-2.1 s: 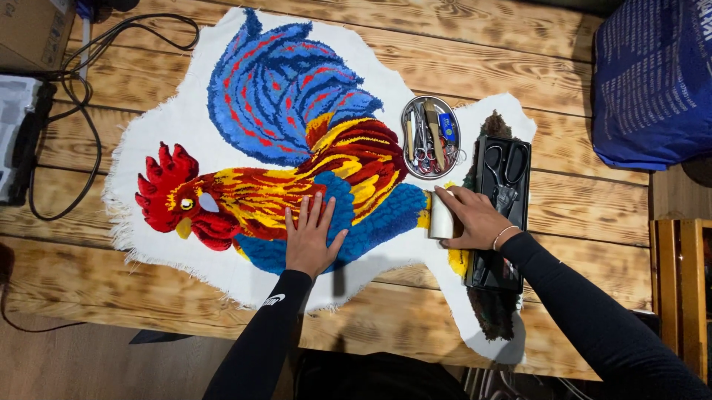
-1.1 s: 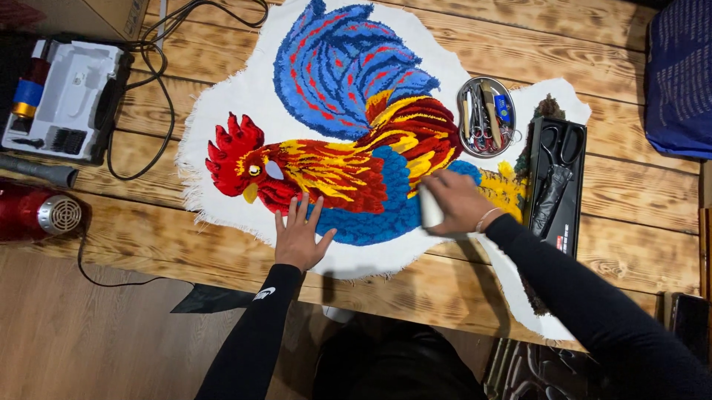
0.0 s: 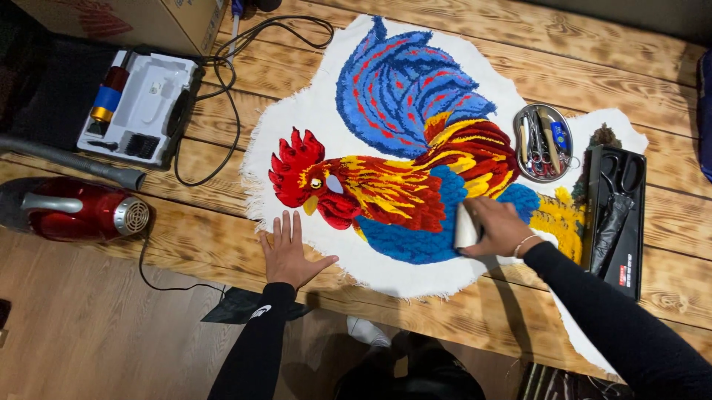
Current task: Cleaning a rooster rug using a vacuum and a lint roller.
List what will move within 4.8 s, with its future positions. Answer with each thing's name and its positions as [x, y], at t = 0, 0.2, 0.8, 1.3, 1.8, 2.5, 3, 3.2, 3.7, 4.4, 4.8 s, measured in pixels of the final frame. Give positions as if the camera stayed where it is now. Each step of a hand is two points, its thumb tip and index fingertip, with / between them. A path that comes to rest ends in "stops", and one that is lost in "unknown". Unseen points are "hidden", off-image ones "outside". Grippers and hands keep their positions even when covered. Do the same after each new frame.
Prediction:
white lint roller roll: [466, 226] [437, 202] [408, 226] [333, 199] [294, 165] [394, 170] [408, 174] [460, 180] [433, 208] [499, 211] [468, 187]
left hand: [338, 261]/[294, 212] [329, 248]/[288, 208] [325, 253]/[276, 204] [326, 252]/[274, 204] [325, 250]/[274, 203] [323, 249]/[271, 203] [322, 252]/[270, 205] [322, 251]/[270, 204] [321, 254]/[269, 209] [400, 234]/[376, 191] [414, 238]/[381, 195]
right hand: [465, 254]/[464, 201] [432, 223]/[442, 180] [406, 252]/[411, 205] [324, 227]/[337, 176] [290, 191]/[294, 140] [394, 196]/[393, 145] [407, 198]/[405, 148] [457, 207]/[452, 155] [440, 233]/[426, 182] [509, 234]/[484, 187] [481, 211]/[451, 165]

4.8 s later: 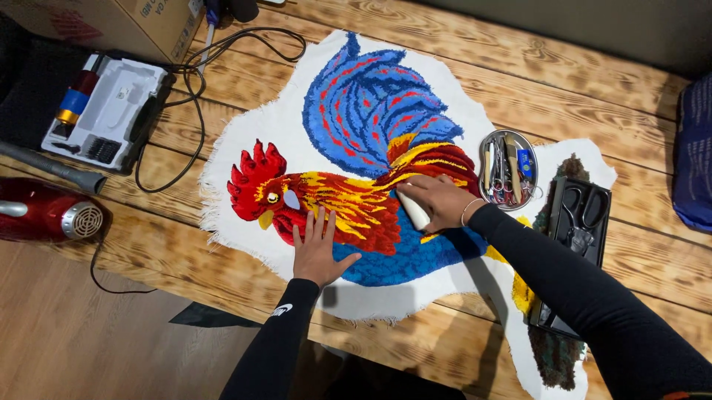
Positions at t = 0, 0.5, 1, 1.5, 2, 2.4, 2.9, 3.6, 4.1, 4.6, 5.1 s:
white lint roller roll: [414, 209] [415, 198] [408, 166] [401, 128] [433, 112] [400, 133] [442, 133] [416, 175] [340, 189] [332, 203] [265, 198]
left hand: [359, 257]/[330, 212] [376, 239]/[349, 199] [352, 208]/[332, 185] [317, 216]/[295, 197] [322, 214]/[300, 193] [334, 205]/[311, 182] [401, 195]/[356, 156] [430, 208]/[369, 140] [329, 234]/[278, 191] [278, 243]/[252, 222] [282, 245]/[248, 216]
right hand: [425, 234]/[397, 186] [428, 221]/[394, 180] [424, 187]/[394, 147] [416, 150]/[387, 105] [448, 133]/[420, 96] [415, 156]/[381, 118] [458, 143]/[435, 114] [443, 210]/[407, 146] [352, 213]/[348, 157] [342, 231]/[338, 183] [256, 219]/[282, 178]

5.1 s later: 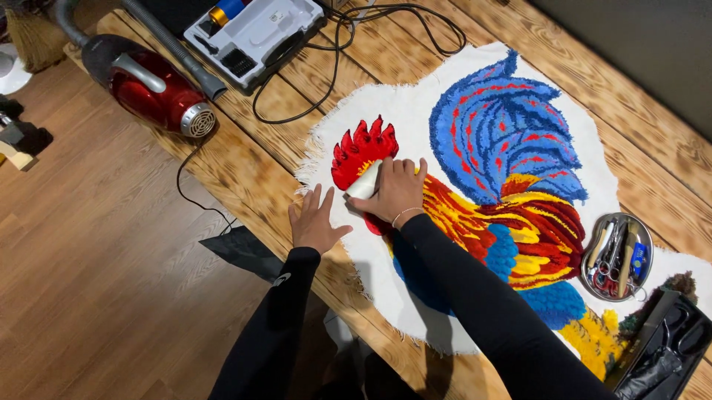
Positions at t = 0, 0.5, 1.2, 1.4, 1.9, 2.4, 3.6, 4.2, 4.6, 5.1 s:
white lint roller roll: [365, 182] [373, 200] [363, 170] [357, 161] [381, 230] [382, 181] [431, 209] [464, 223] [501, 238] [555, 294]
left hand: [351, 230]/[331, 189] [352, 239]/[325, 180] [353, 243]/[319, 184] [351, 245]/[319, 185] [351, 245]/[318, 187] [351, 244]/[319, 185] [377, 223]/[353, 168] [384, 224]/[373, 180] [410, 238]/[400, 191] [429, 251]/[422, 211]
right hand: [349, 199]/[388, 170] [365, 221]/[397, 189] [350, 187]/[391, 164] [340, 171]/[383, 151] [366, 241]/[399, 205] [369, 200]/[403, 168] [431, 231]/[450, 192] [464, 251]/[477, 201] [495, 268]/[513, 226] [553, 327]/[568, 271]

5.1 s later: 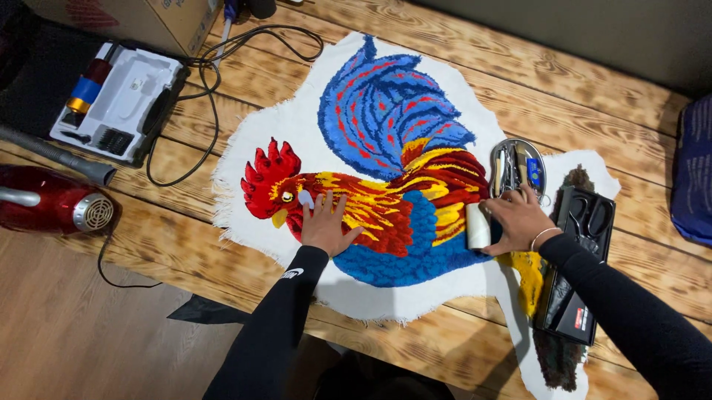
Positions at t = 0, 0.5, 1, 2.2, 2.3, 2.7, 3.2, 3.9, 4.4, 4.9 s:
white lint roller roll: [477, 226] [499, 251] [534, 261] [488, 190] [494, 200] [477, 160] [484, 182] [488, 216] [457, 236] [486, 253]
left hand: [360, 230]/[343, 196] [382, 231]/[367, 200] [491, 211]/[480, 202] [415, 173]/[406, 153] [414, 173]/[405, 155] [407, 180]/[404, 159] [412, 194]/[397, 167] [401, 208]/[387, 181] [386, 239]/[370, 209] [470, 302]/[458, 216]
right hand: [484, 255]/[481, 202] [505, 278]/[506, 225] [536, 288]/[549, 239] [485, 212]/[501, 175] [492, 222]/[502, 184] [462, 176]/[497, 163] [471, 199]/[506, 179] [477, 232]/[513, 212] [451, 263]/[469, 215] [498, 291]/[499, 224]

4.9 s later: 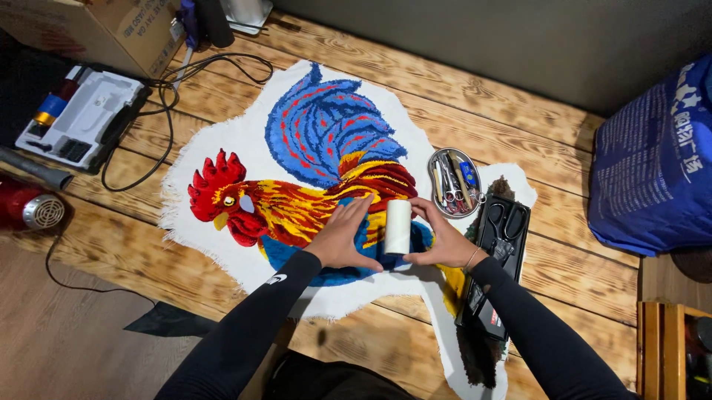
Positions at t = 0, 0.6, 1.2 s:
white lint roller roll: [397, 228] [362, 216] [232, 160]
left hand: [381, 271]/[371, 194] [343, 229]/[327, 184] [185, 166]/[207, 169]
right hand: [406, 260]/[408, 202] [384, 229]/[367, 201] [239, 157]/[239, 154]

